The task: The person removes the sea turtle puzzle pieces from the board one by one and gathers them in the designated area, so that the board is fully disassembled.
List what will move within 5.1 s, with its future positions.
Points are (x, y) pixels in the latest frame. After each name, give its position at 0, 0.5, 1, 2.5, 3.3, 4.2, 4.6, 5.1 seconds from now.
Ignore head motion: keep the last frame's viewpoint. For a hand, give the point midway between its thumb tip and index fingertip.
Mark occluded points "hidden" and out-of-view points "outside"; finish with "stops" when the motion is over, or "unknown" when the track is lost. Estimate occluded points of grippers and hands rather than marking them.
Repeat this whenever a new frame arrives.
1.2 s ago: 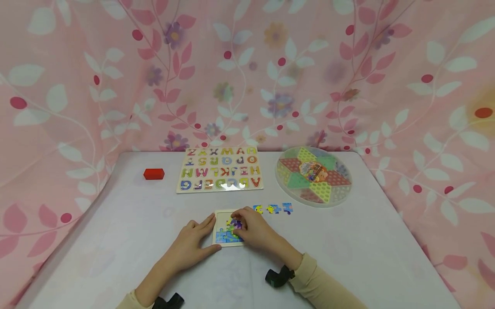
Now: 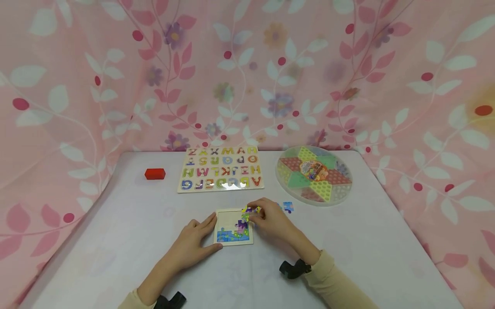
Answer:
yellow and purple center puzzle piece: (250, 212) (276, 218) (275, 222) (274, 222) hidden (277, 221) stops
right hand: (246, 214) (277, 218) (275, 223) (276, 222) (263, 216) (236, 229) stops

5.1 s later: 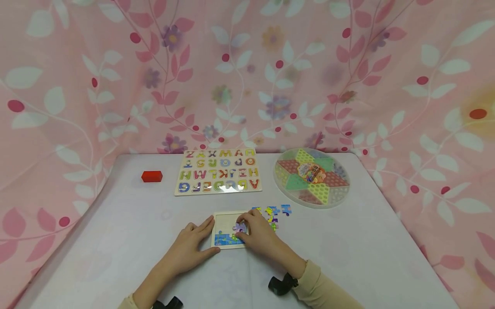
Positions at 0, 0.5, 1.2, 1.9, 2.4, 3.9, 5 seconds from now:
purple turtle shell puzzle piece: (240, 227) (240, 228) (240, 227) (240, 226) (265, 215) (289, 220) (289, 221)
right hand: (234, 231) (234, 231) (237, 230) (238, 229) (264, 218) (291, 222) (291, 222)

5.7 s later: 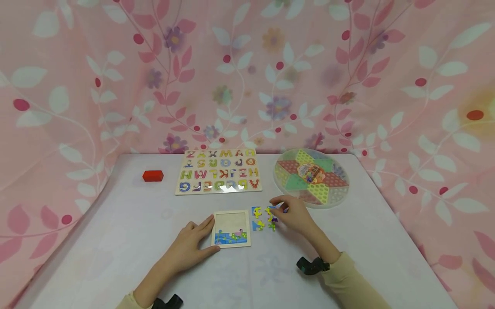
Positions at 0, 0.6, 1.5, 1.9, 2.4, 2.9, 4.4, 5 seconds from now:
blue water corner puzzle piece: (220, 238) (220, 238) (220, 238) (220, 238) (220, 237) (220, 237) (242, 228) (261, 243)
right hand: (268, 208) (219, 231) (216, 238) (216, 238) (216, 239) (216, 239) (240, 229) (259, 246)

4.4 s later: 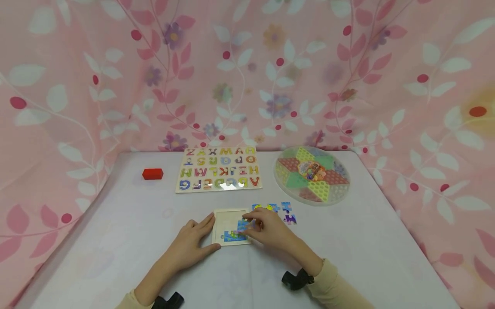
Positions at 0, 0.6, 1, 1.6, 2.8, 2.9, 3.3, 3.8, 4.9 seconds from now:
blue water corner puzzle piece: (243, 227) (261, 242) (259, 239) (259, 240) hidden hidden hidden hidden hidden
right hand: (240, 227) (259, 245) (258, 243) (258, 245) (230, 230) (226, 232) (223, 239) stops

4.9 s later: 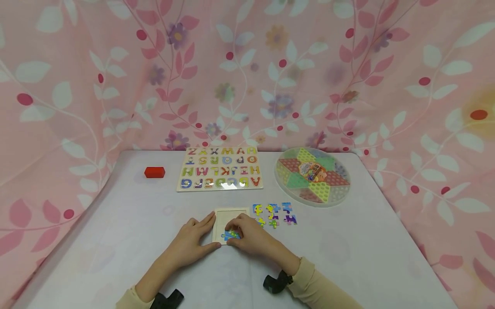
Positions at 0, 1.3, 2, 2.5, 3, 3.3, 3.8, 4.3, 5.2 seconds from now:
blue and green edge puzzle piece: (230, 235) (256, 225) (276, 237) (276, 238) (275, 238) hidden hidden hidden hidden
right hand: (224, 239) (253, 229) (275, 241) (274, 242) (273, 238) (260, 232) (234, 237) stops

